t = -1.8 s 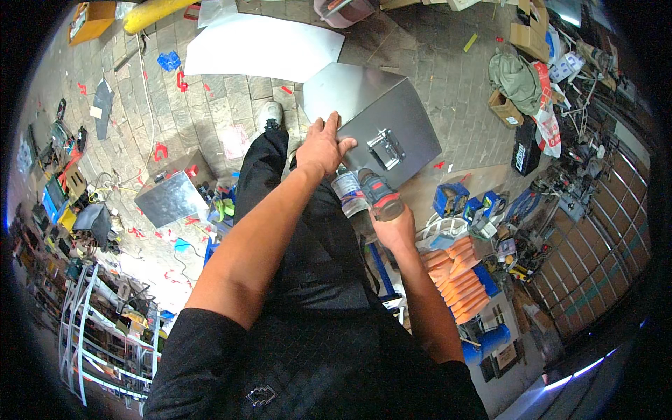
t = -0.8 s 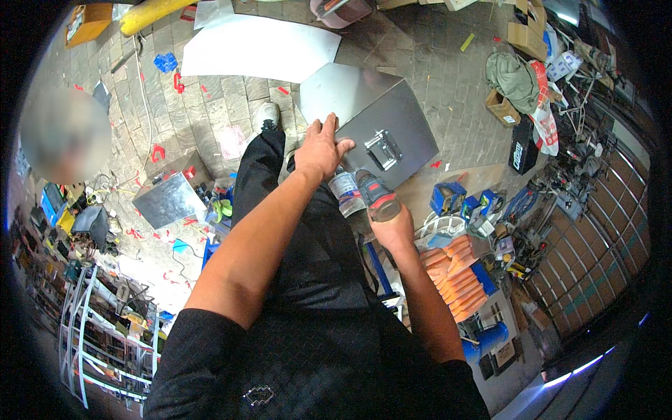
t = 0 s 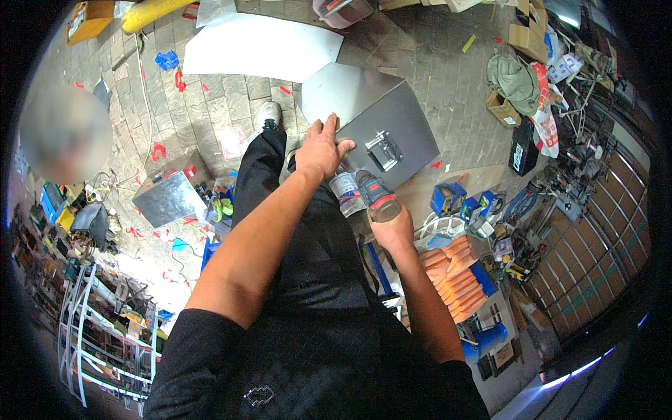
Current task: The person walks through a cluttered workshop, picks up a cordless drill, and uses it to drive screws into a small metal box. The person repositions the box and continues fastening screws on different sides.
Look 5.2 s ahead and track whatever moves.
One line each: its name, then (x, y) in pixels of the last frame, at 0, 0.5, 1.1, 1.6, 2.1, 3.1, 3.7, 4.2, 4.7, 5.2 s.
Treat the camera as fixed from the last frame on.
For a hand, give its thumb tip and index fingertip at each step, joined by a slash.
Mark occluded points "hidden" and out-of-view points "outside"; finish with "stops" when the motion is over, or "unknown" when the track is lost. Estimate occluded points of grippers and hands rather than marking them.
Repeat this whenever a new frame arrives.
blue and red cordless drill: (378, 197) (378, 197) (379, 197) (378, 198) (380, 196) (391, 211) (389, 214) (389, 213) (390, 211) (382, 205)
right hand: (368, 209)/(381, 204) (370, 210)/(381, 205) (370, 212)/(382, 206) (370, 211)/(383, 205) (369, 209)/(382, 203) (376, 217)/(371, 217) (379, 219)/(371, 218) (375, 219)/(369, 218) (373, 217)/(371, 218) (368, 214)/(378, 211)

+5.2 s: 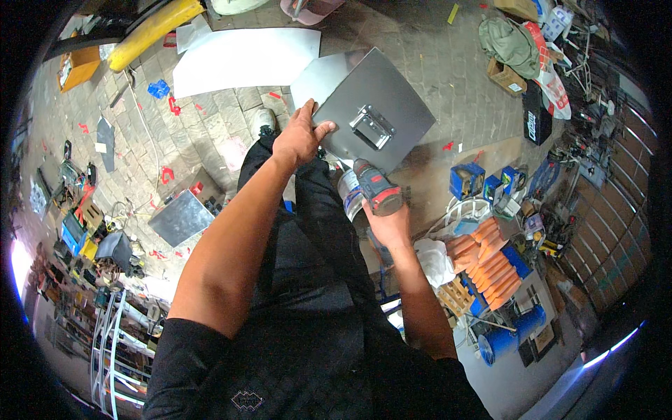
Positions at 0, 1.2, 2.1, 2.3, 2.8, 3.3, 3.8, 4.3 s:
left hand: (333, 125)/(307, 102) (356, 115)/(319, 90) (357, 114)/(319, 89) (357, 114)/(319, 88) (358, 115)/(320, 90) (356, 113)/(325, 94) (355, 115)/(317, 87) (357, 114)/(320, 89)
right hand: (365, 202)/(377, 197) (372, 204)/(385, 189) (376, 203)/(388, 193) (376, 203)/(388, 192) (371, 206)/(386, 190) (369, 206)/(384, 189) (371, 204)/(386, 194) (396, 190)/(397, 185)

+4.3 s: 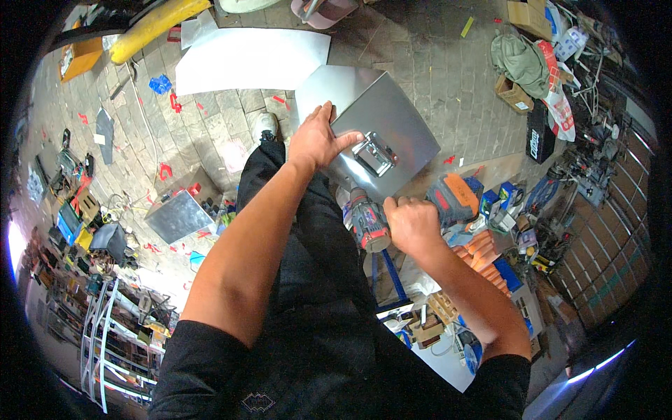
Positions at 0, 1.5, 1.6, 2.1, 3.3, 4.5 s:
blue and red cordless drill: (377, 222) (388, 210) (388, 210) (376, 223) stops
right hand: (395, 217)/(397, 212) (366, 222)/(373, 219) (366, 221)/(374, 218) (389, 222)/(393, 214) (393, 217)/(394, 213) (384, 224)/(391, 218)

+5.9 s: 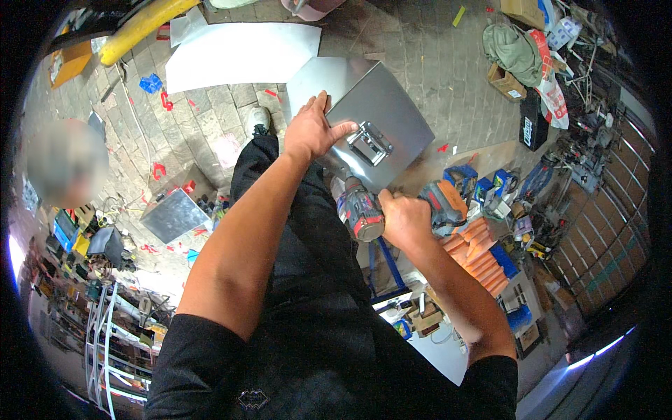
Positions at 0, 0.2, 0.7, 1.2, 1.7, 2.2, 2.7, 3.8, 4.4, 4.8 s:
blue and red cordless drill: (371, 213) (370, 209) (369, 207) (372, 210) (372, 204) (389, 214) (413, 227) (446, 167) (404, 142) (394, 126)
left hand: (357, 128)/(324, 98) (357, 128)/(326, 102) (357, 127)/(325, 100) (357, 128)/(323, 96) (357, 126)/(321, 94) (356, 123)/(319, 88) (348, 124)/(308, 91) (373, 163)/(339, 171) (352, 165)/(358, 155) (349, 178)/(354, 158)
right hand: (381, 214)/(388, 204) (372, 216)/(386, 206) (361, 217)/(373, 211) (375, 215)/(388, 203) (365, 219)/(380, 204) (372, 223)/(383, 218) (401, 235)/(405, 233) (453, 180)/(451, 157) (416, 148)/(404, 128) (411, 129)/(392, 116)

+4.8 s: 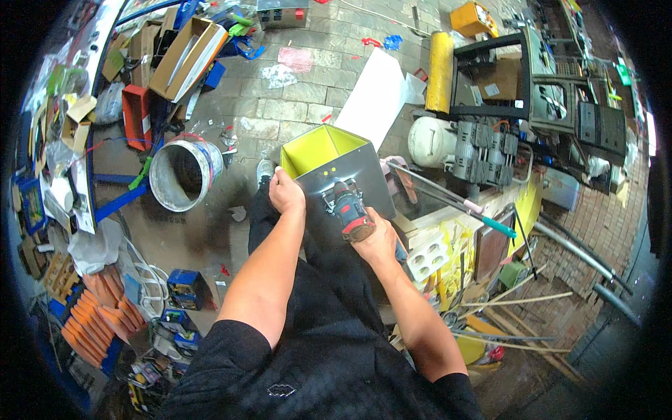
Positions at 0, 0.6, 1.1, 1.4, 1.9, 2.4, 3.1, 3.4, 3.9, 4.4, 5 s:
steel box with handle and yellow interior: (336, 184) (330, 175) (335, 168) (332, 167) stops
blue and red cordless drill: (354, 215) (354, 197) (358, 173) (357, 168) (358, 167) (362, 159) (361, 162) (364, 159) stops
left hand: (276, 167)/(284, 175) (271, 163)/(275, 172) (280, 140)/(280, 152) (277, 140)/(279, 150) (277, 141)/(279, 151) (281, 139)/(284, 147) (278, 145)/(281, 152) stops
right hand: (352, 229)/(363, 214) (354, 209)/(364, 195) (363, 184)/(373, 177) (360, 175)/(372, 172) (363, 175)/(373, 170) (365, 171)/(375, 162) (363, 176)/(369, 166) (367, 178)/(372, 165) stops

